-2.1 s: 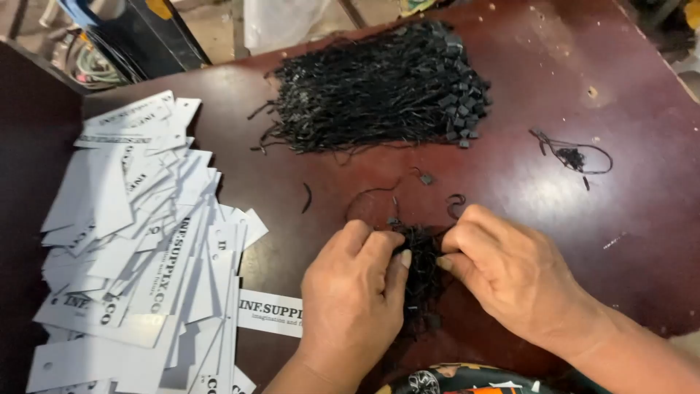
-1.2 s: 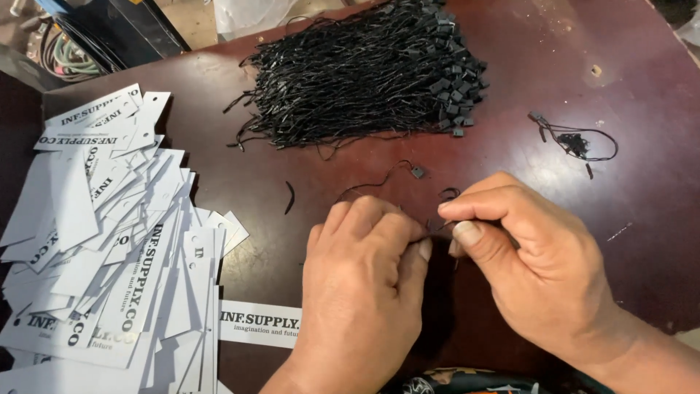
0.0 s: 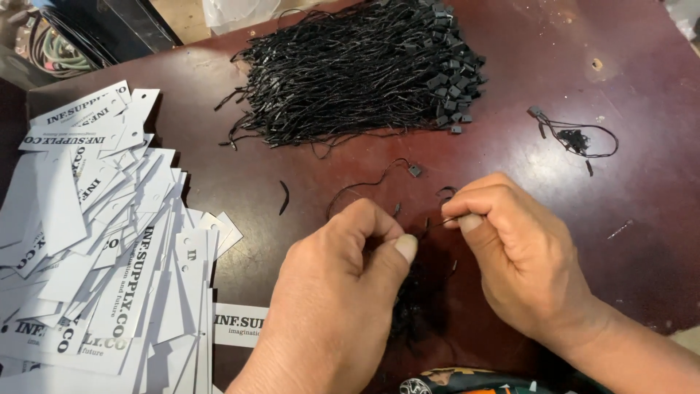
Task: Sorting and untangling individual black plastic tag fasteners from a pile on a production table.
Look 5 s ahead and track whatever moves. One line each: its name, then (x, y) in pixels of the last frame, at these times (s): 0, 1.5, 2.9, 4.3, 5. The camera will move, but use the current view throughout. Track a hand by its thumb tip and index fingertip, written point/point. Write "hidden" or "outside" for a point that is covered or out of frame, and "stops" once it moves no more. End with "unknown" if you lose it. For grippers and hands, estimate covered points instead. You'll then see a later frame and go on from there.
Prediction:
black string tag fastener: (431, 227) (416, 231) (408, 226) (434, 248) (420, 230)
left hand: (406, 243)/(394, 266) (405, 247)/(398, 256) (380, 228)/(382, 258) (439, 275)/(437, 303) (373, 247)/(386, 259)
right hand: (467, 213)/(447, 214) (438, 229)/(436, 226) (435, 224)/(431, 223) (436, 266)/(436, 230) (439, 225)/(436, 222)

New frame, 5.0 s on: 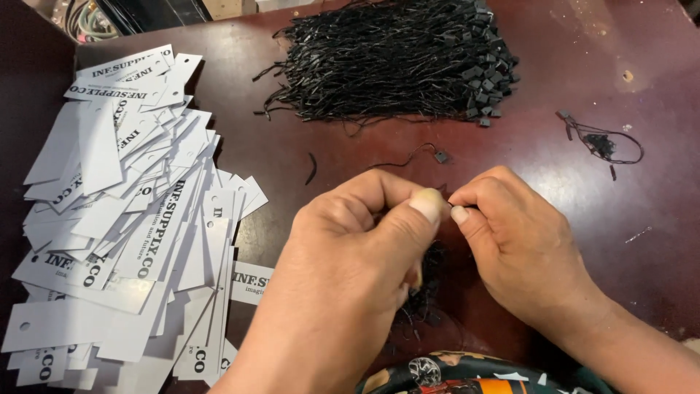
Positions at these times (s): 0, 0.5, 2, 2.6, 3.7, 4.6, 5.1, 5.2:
tangled clump of black tag fasteners: (424, 285) (424, 285) (424, 285) (424, 285) (424, 285) (424, 285) (417, 269) (415, 272)
black string tag fastener: (448, 206) (436, 225) (418, 187) (412, 191) (420, 58) hidden hidden hidden
left hand: (405, 213)/(416, 226) (380, 225)/(393, 232) (317, 209)/(336, 208) (313, 199)/(316, 220) (304, 89)/(317, 97) (324, 128)/(319, 122) (372, 230)/(391, 209) (377, 229)/(389, 210)
right hand: (465, 207)/(462, 205) (465, 206)/(461, 203) (514, 171)/(507, 160) (514, 178)/(507, 169) (546, 25)/(548, 27) (550, 81)/(547, 72) (456, 232)/(436, 222) (438, 238)/(411, 217)

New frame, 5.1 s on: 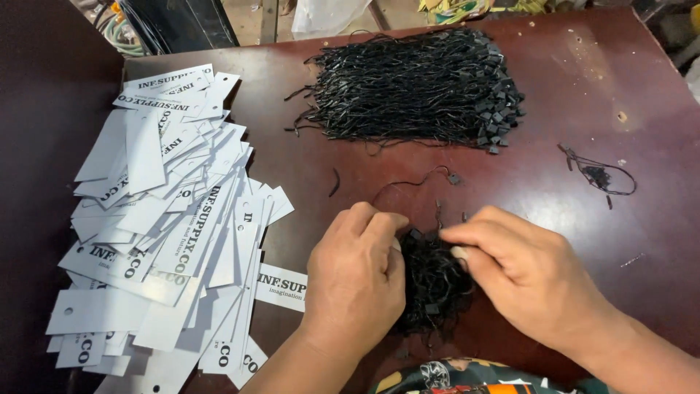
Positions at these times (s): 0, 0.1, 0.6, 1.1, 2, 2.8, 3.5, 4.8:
tangled clump of black tag fasteners: (427, 280) (425, 283) (430, 283) (429, 272) (438, 264) (438, 264) (439, 263) (445, 265)
left hand: (386, 243)/(404, 224) (390, 242)/(402, 225) (393, 244)/(402, 228) (393, 241)/(401, 228) (396, 241)/(400, 228) (396, 239)/(400, 227) (396, 240)/(401, 226) (411, 237)/(407, 224)
right hand: (462, 248)/(445, 238) (445, 253)/(421, 233) (454, 233)/(460, 238) (459, 240)/(451, 233) (475, 233)/(465, 227) (481, 229)/(467, 221) (468, 238)/(456, 226) (486, 230)/(481, 228)

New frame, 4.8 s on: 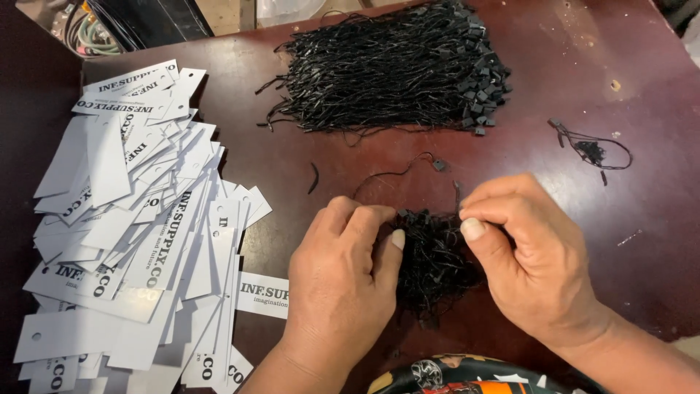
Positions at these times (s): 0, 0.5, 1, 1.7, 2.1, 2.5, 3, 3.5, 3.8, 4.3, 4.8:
tangled clump of black tag fasteners: (429, 263) (471, 267) (428, 280) stops
black string tag fastener: (457, 202) (466, 221) (471, 224) (465, 224) (459, 217) (446, 221) (454, 227) (453, 226) (470, 216) (461, 199) (422, 193)
left hand: (394, 232)/(390, 218) (455, 245)/(464, 215) (460, 229)/(469, 223) (460, 234)/(451, 247) (428, 221)/(427, 241) (415, 224)/(414, 245) (453, 246)/(454, 246) (437, 218)/(445, 246) (448, 239)/(451, 250) (463, 216)/(477, 194) (360, 177)/(390, 193)
right hand: (472, 221)/(468, 218) (478, 214)/(461, 199) (481, 211)/(476, 216) (477, 221)/(474, 222) (487, 216)/(469, 200) (472, 220)/(474, 222) (467, 233)/(460, 223) (455, 235)/(446, 211) (491, 196)/(489, 190) (469, 210)/(465, 207) (485, 201)/(470, 196)

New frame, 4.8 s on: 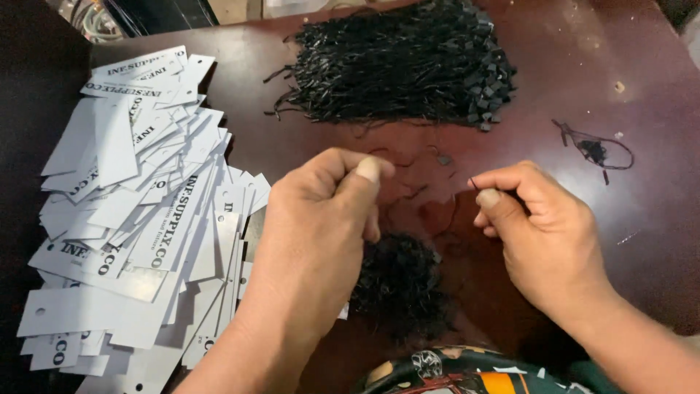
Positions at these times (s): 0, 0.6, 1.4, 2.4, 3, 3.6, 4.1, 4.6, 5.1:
tangled clump of black tag fasteners: (398, 285) (398, 285) (398, 285) (398, 285) (398, 285) (448, 264) (464, 266) (435, 278) (435, 278)
black string tag fastener: (429, 184) (453, 200) (469, 185) (421, 62) hidden hidden hidden hidden hidden
black string tag fastener: hidden hidden hidden hidden hidden hidden (470, 216) (490, 223) (494, 211)
left hand: (369, 164)/(397, 180) (465, 205)/(422, 111) (437, 185)/(431, 198) (322, 86)/(319, 98) (359, 178)/(356, 171) (429, 240)/(430, 214) (444, 223)/(446, 237) (486, 228)/(480, 254) (487, 235)/(488, 251)
right hand: (490, 194)/(475, 189) (471, 204)/(468, 186) (498, 180)/(497, 170) (521, 38)/(519, 38) (521, 153)/(508, 145) (466, 232)/(461, 231) (500, 229)/(483, 223) (496, 239)/(496, 215) (517, 198)/(500, 191)

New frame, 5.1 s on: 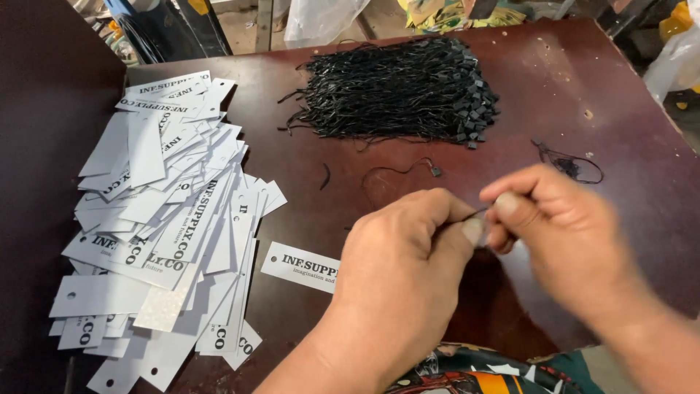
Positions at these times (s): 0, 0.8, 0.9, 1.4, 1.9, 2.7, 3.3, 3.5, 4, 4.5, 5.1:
black string tag fastener: (478, 211) (454, 213) (471, 212) (470, 197) (450, 168) (414, 95) (409, 86) hidden hidden hidden hidden
black string tag fastener: hidden hidden hidden hidden hidden hidden hidden hidden hidden (466, 227) (485, 222)
left hand: (470, 227)/(473, 241) (453, 239)/(456, 251) (472, 229)/(472, 228) (422, 197)/(426, 202) (389, 175)/(393, 195) (330, 92)/(328, 114) (328, 96)/(328, 106) (323, 103)/(320, 105) (427, 250)/(419, 245) (421, 249)/(407, 256) (492, 238)/(489, 215)
right hand: (499, 203)/(485, 197) (490, 209)/(476, 212) (460, 239)/(472, 221) (498, 208)/(486, 205) (511, 168)/(514, 157) (505, 74)/(512, 78) (495, 72)/(493, 71) (508, 73)/(500, 68) (463, 252)/(464, 249) (480, 237)/(478, 242) (497, 201)/(488, 196)

